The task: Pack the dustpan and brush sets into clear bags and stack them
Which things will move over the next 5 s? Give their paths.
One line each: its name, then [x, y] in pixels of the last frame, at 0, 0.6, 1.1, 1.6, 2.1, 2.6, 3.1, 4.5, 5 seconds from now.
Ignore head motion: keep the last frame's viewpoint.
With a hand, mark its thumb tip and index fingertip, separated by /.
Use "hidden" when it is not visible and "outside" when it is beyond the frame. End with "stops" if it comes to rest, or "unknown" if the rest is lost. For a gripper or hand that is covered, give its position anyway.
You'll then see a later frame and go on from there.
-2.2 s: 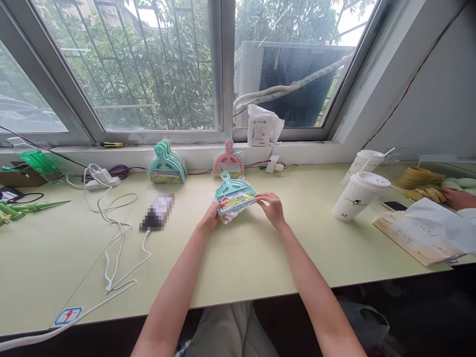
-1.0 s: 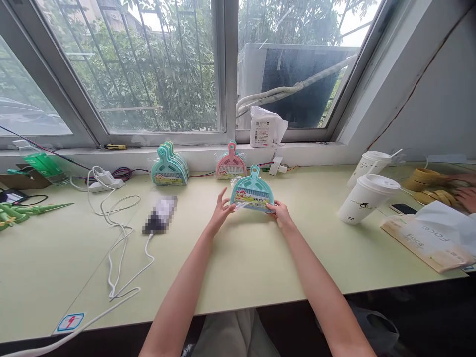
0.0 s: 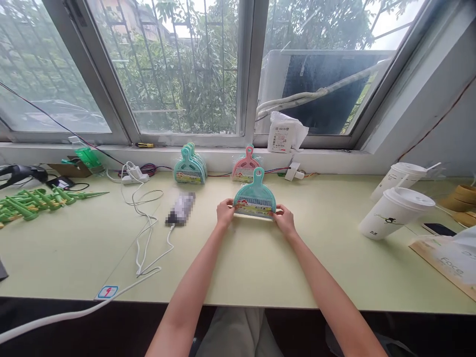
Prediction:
bagged teal dustpan and brush set: [255, 198] [198, 176] [184, 173] [188, 171] stops
pink dustpan: [247, 167] [247, 167] [247, 167] [247, 167] [247, 167] [247, 167] [246, 172] [249, 197] [244, 195]
pink brush with white bristles: [247, 170] [247, 170] [247, 170] [247, 170] [247, 170] [247, 170] [246, 174] [248, 202] [246, 198]
colorful paper label: [243, 178] [243, 178] [243, 178] [243, 178] [243, 178] [243, 178] [245, 182] [262, 211] [265, 208]
clear plastic bag: [247, 167] [247, 167] [247, 167] [247, 167] [247, 167] [247, 167] [246, 172] [246, 196] [240, 191]
left hand: [238, 206]/[238, 202] [184, 184]/[184, 182] [173, 182]/[167, 177] unknown
right hand: [268, 210]/[271, 210] [214, 186]/[215, 185] [200, 183]/[201, 176] [201, 182]/[206, 177] [215, 174]/[216, 172] [261, 178]/[262, 180] [260, 178]/[262, 178] [260, 209]/[260, 216] [269, 207]/[271, 209]

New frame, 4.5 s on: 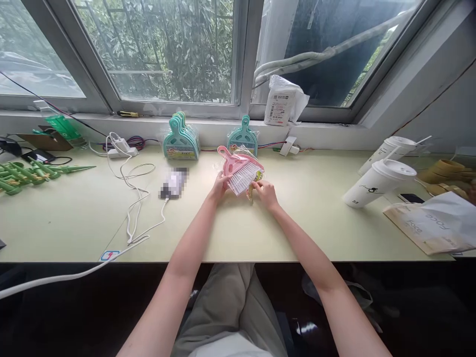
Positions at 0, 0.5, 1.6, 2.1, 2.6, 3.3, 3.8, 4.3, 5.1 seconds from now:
pink dustpan: [242, 170] [237, 168] [255, 177] [260, 174] [254, 188] [261, 193] [268, 190] [254, 183] [240, 188]
pink brush with white bristles: [242, 175] [239, 171] [256, 181] [260, 178] [252, 193] [258, 195] [260, 194] [264, 182] [282, 194]
colorful paper label: [255, 182] [257, 180] [294, 182] stops
clear plastic bag: [239, 169] [233, 164] [217, 164] [210, 164] [207, 169] stops
left hand: [234, 175]/[233, 165] [228, 174]/[225, 164] [202, 169]/[208, 165] [216, 159]/[211, 149] [244, 174]/[250, 178] [252, 178]/[255, 176] [256, 182]/[257, 173] [255, 169]/[262, 162] [222, 173]/[226, 171]
right hand: [253, 182]/[252, 188] [262, 179]/[264, 182] [266, 180]/[267, 177] [270, 180]/[270, 175] [260, 179]/[260, 177] [259, 180]/[262, 181] [261, 178]/[265, 181] [266, 169]/[269, 173] [278, 185]/[282, 185]

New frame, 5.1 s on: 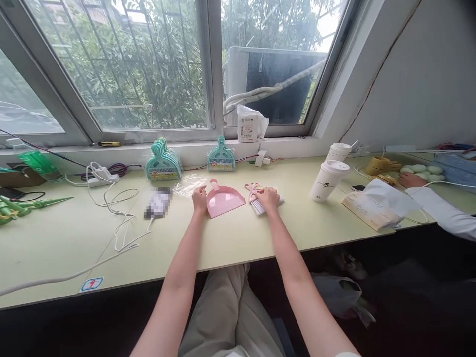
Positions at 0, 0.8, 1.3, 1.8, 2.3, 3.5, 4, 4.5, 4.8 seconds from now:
pink dustpan: [223, 200] [243, 204] [247, 202] [247, 202] [238, 194] [218, 189] [218, 188] [222, 188] [228, 188]
pink brush with white bristles: [260, 200] [248, 204] [246, 201] [247, 201] [233, 201] [220, 192] [220, 190] [223, 190] [229, 189]
colorful paper label: [261, 187] [261, 187] [261, 187] [261, 187] [261, 187] [225, 195] [225, 192] [230, 193] [235, 191]
left hand: [204, 188]/[208, 186] [235, 203]/[233, 208] [227, 203]/[232, 201] [229, 203]/[232, 202] [229, 195]/[228, 190] [220, 195]/[214, 184] [220, 196]/[215, 185] [212, 187]/[216, 186] [191, 193]/[193, 185]
right hand: [256, 193]/[260, 192] [241, 196]/[242, 195] [238, 201]/[238, 200] [239, 201]/[239, 201] [229, 188]/[230, 187] [222, 200]/[221, 190] unknown

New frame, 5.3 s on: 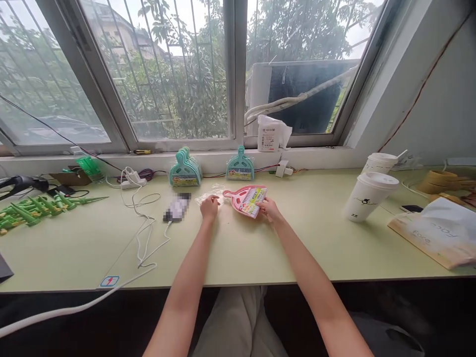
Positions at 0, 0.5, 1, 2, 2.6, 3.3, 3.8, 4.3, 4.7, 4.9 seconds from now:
pink dustpan: [247, 200] [248, 203] [241, 201] [242, 194] [245, 191] stops
pink brush with white bristles: [248, 200] [249, 203] [242, 201] [243, 196] [246, 192] [250, 190] stops
clear plastic bag: [210, 196] [211, 198] [221, 194] [220, 180] [230, 183] [244, 188] [247, 188] [248, 190] stops
left hand: [215, 200]/[218, 198] [213, 201]/[213, 201] [225, 195]/[227, 195] [223, 191]/[222, 184] [225, 196]/[228, 186] [245, 203]/[252, 202] [246, 201]/[248, 196] [247, 203]/[246, 196] stops

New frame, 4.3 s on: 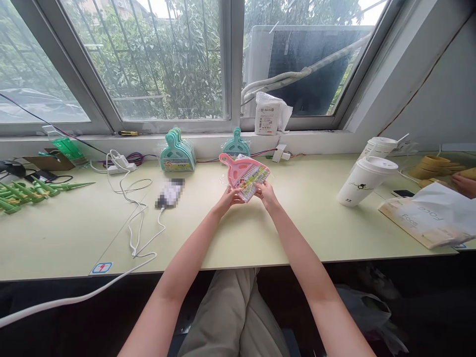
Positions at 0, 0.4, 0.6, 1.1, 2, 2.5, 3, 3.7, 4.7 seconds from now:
pink dustpan: [245, 176] [245, 176] [244, 176] [243, 176] [242, 176] [242, 178] [233, 178] [240, 182] [246, 180]
pink brush with white bristles: [247, 178] [246, 178] [245, 178] [244, 178] [243, 178] [244, 180] [235, 179] [240, 183] [246, 182]
colorful paper label: [254, 182] [252, 184] [251, 184] [250, 185] [250, 184] [249, 185] [239, 183] [244, 188] [247, 190]
clear plastic bag: [244, 176] [244, 177] [243, 178] [243, 179] [241, 180] [242, 181] [234, 180] [240, 183] [246, 181]
left hand: [243, 189]/[241, 182] [241, 189]/[240, 183] [240, 190]/[239, 184] [238, 187]/[237, 179] [238, 189]/[238, 179] [237, 190]/[237, 181] [225, 186]/[225, 184] [229, 190]/[230, 190] unknown
right hand: [254, 184]/[255, 179] [252, 186]/[254, 180] [251, 186]/[253, 182] [249, 186]/[251, 181] [250, 187]/[251, 181] [249, 188]/[250, 182] [262, 187]/[261, 172] [262, 179]/[259, 180] [260, 186]/[262, 182]

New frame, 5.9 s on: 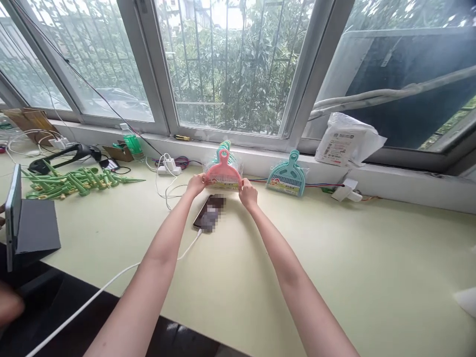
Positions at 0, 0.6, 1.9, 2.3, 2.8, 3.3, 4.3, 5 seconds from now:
teal dustpan and brush set: [287, 178] [287, 178] [287, 179] [276, 209] [279, 215] [300, 218] hidden [329, 223]
clear plastic bag: [287, 178] [287, 178] [287, 179] [276, 209] [279, 215] [296, 216] [249, 195] [253, 199]
left hand: [211, 184]/[209, 182] [208, 181]/[201, 173] [262, 185]/[260, 182] [272, 203]/[268, 201] [272, 213]/[268, 206] [285, 221]/[286, 219] [256, 202]/[255, 199] [266, 214]/[270, 214]
right hand: [241, 187]/[240, 185] [233, 187]/[236, 177] [298, 190]/[300, 190] [297, 210]/[297, 206] [298, 234]/[292, 244] [309, 233]/[316, 229] unknown

